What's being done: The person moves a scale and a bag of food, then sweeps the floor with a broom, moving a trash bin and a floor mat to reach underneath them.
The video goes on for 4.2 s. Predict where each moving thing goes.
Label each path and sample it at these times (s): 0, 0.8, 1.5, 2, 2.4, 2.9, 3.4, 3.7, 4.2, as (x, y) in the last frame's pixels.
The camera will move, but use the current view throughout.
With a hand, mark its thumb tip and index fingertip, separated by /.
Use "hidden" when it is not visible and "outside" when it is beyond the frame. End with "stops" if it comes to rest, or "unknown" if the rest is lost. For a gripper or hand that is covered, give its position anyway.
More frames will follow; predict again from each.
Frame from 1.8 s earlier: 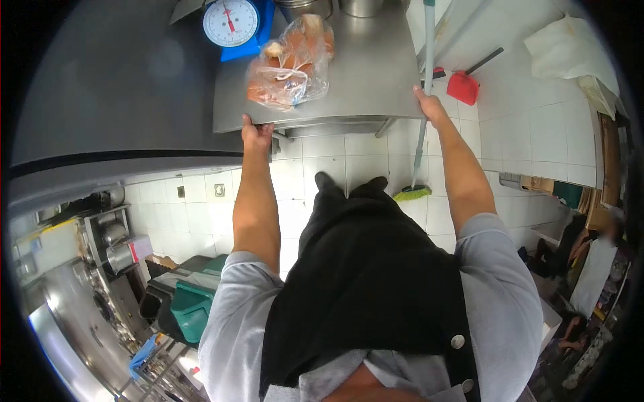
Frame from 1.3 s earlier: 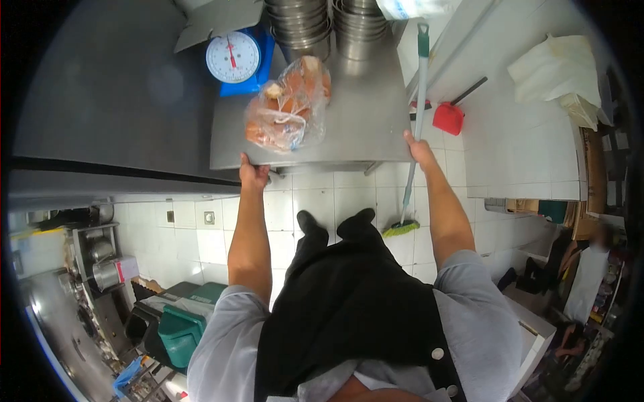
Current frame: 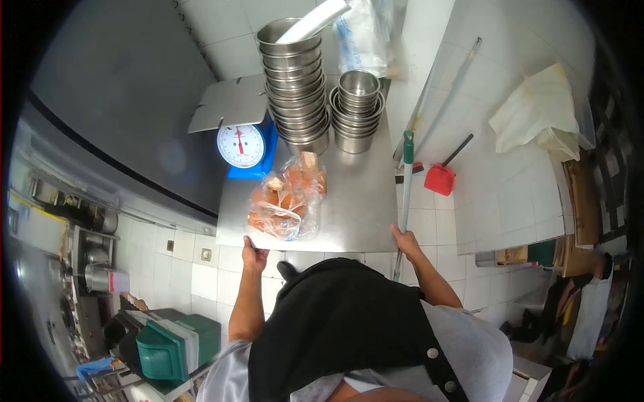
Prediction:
broom with green bristles and grey handle: (404, 209) (420, 227) (407, 253) (461, 260) (470, 259) (469, 264) (463, 309) (464, 329) (281, 247)
stainless steel work table: (337, 196) (349, 207) (339, 219) (337, 223) (325, 252) (329, 248) (342, 235) (357, 213) (360, 216)
left hand: (244, 236)/(258, 233) (254, 247)/(267, 243) (237, 261)/(250, 257) (230, 277)/(239, 270) (229, 311)/(239, 309) (223, 300)/(230, 300) (210, 237)/(204, 248) (222, 224)/(220, 225) (281, 275)/(284, 237)
right hand: (391, 225)/(400, 236) (403, 239)/(413, 248) (389, 273)/(392, 285) (440, 264)/(435, 271) (453, 259)/(447, 268) (455, 263)/(448, 273) (450, 300)/(447, 303) (458, 305)/(450, 305) (296, 268)/(301, 264)

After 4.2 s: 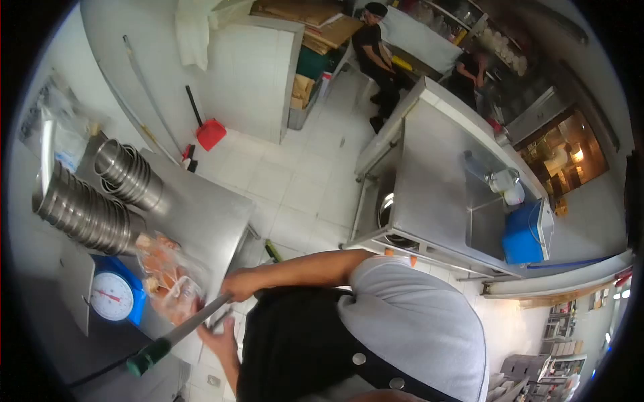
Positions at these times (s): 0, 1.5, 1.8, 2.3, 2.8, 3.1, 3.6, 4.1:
broom with green bristles and grey handle: (209, 310) (217, 356) (217, 365) outside (211, 400) outside outside outside
stainless steel work table: (196, 226) (205, 243) (204, 248) (210, 251) (218, 239) (221, 231) (212, 251) (209, 382)
left hand: (229, 318)/(195, 303) (185, 371)/(186, 363) (187, 378)/(186, 369) (195, 379)/(195, 372) (211, 374)/(211, 368) (225, 372)/(227, 369) outside/(238, 395) outside
right hand: (233, 303)/(231, 297) (243, 230)/(239, 239) (247, 237)/(244, 247) (266, 242)/(258, 249) (277, 222)/(268, 229) (280, 209)/(272, 219) (286, 193)/(280, 201) (307, 217)/(316, 215)

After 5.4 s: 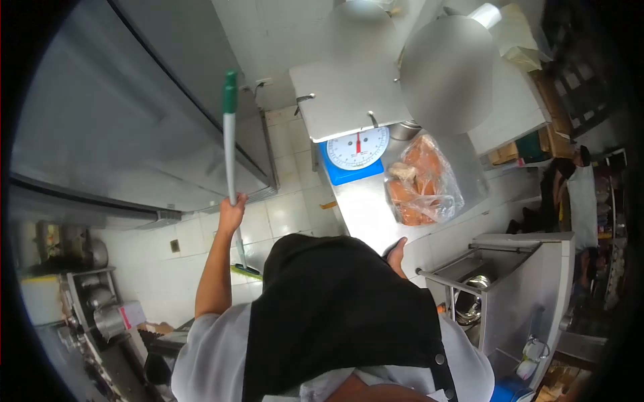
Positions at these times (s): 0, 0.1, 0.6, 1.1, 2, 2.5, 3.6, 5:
broom with green bristles and grey handle: (231, 181) (240, 177) (269, 124) (312, 55) (314, 67) (335, 88) (352, 143) (336, 6)
stainless steel work table: (377, 206) (378, 199) (376, 186) (382, 179) (400, 179) (431, 190) (471, 202) (421, 130)
left hand: (245, 196)/(244, 203) (251, 194)/(250, 200) (279, 127)/(277, 130) (309, 93)/(313, 95) (314, 113)/(317, 111) (326, 127)/(329, 125) (352, 165)/(351, 162) outside
right hand: (407, 237)/(392, 236) (408, 238)/(392, 237) (406, 233)/(390, 236) (389, 240)/(372, 238) (418, 246)/(395, 247) (444, 249)/(424, 253) (483, 243)/(469, 255) (439, 225)/(437, 226)

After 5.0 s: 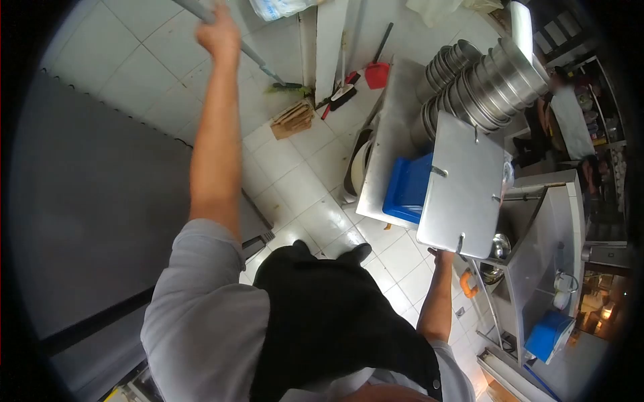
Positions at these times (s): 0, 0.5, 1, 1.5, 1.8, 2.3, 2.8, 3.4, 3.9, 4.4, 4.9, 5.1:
broom with green bristles and grey handle: (241, 46) (231, 187) (264, 252) (417, 286) (401, 279) (400, 255) (405, 256) (413, 256) (406, 258) (428, 264) (421, 212) (405, 205)
stainless steel work table: (397, 136) (387, 141) (389, 196) stops
folded brown paper bag: (292, 120) (297, 177) (300, 241) (299, 224) (299, 224) (299, 224) (299, 224) (299, 224) (308, 220) (305, 274) outside outside
brown paper bag piece with printed lettering: hidden hidden (287, 258) (274, 251) (274, 251) (277, 246) (287, 252) (302, 239) (298, 224) hidden hidden hidden
left hand: (219, 4)/(223, 14) (246, 164)/(253, 166) (282, 233)/(288, 227) (326, 290)/(316, 272) (279, 285)/(268, 280) (275, 254)/(269, 247) (279, 258)/(261, 260) (294, 239)/(291, 241) (305, 213)/(299, 216) (300, 279)/(296, 274) outside/(279, 401) outside
right hand: (447, 231)/(444, 228) (439, 235)/(449, 230) (358, 277)/(365, 250) (402, 273)/(397, 282) (403, 270)/(397, 278) (443, 268)/(437, 280) (454, 271)/(445, 282) (461, 269)/(451, 277) (453, 274)/(443, 283) (449, 257)/(441, 265) (394, 236)/(394, 230) (386, 237)/(386, 231)

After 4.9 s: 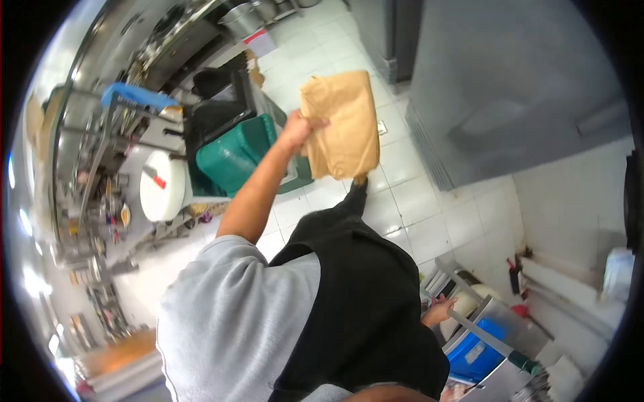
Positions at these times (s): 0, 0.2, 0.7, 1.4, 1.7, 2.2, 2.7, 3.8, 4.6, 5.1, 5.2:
broom with green bristles and grey handle: (468, 325) (483, 313) (479, 306) (438, 253) (429, 253) (448, 289) (473, 318) (554, 262) (560, 255) (553, 245) (561, 243)
folded brown paper bag: (340, 125) (243, 79) (179, 47) (224, 84) (228, 82) (239, 65) (237, 58) hidden hidden hidden hidden
left hand: (327, 122)/(327, 113) (236, 81)/(233, 75) (175, 71)/(174, 66) (230, 93)/(228, 97) (235, 92)/(232, 97) (235, 65)/(230, 67) (405, 167)/(413, 162) (540, 259)/(541, 255) (540, 249)/(540, 244) (529, 237)/(528, 233) (533, 239)/(533, 234)
right hand: (456, 298)/(451, 297) (461, 291)/(456, 290) (469, 287)/(458, 289) (472, 263)/(459, 265) (465, 258)/(455, 261) (481, 300)/(473, 297) (488, 335)/(471, 323) (576, 264)/(571, 271) (591, 274)/(580, 274) (594, 267)/(583, 267) (600, 271)/(591, 272)

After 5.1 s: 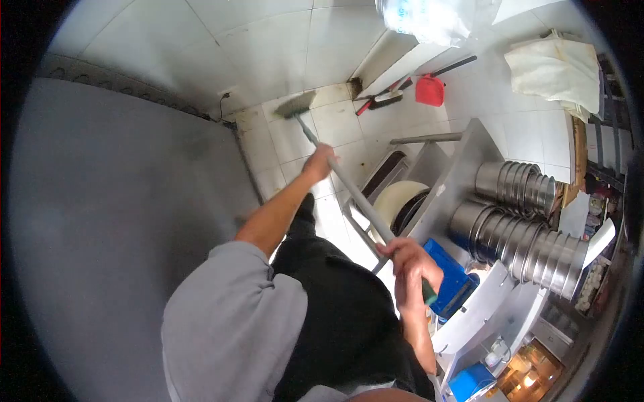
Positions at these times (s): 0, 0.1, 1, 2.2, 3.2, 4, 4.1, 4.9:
broom with green bristles and grey handle: (352, 189) (350, 197) (294, 197) (341, 277) (349, 258) (377, 258) (367, 258) (299, 237)
left hand: (337, 158)/(331, 157) (339, 169)/(332, 168) (284, 151)/(279, 155) (331, 228)/(324, 227) (347, 191)/(342, 182) (378, 209)/(374, 204) (372, 215)/(368, 210) (290, 187)/(286, 188)
right hand: (415, 263)/(399, 273) (426, 297)/(411, 306) (325, 292)/(340, 295) (371, 353)/(369, 355) (349, 355)/(355, 354) (380, 326)/(372, 328) (369, 318)/(362, 321) (318, 307)/(323, 310)

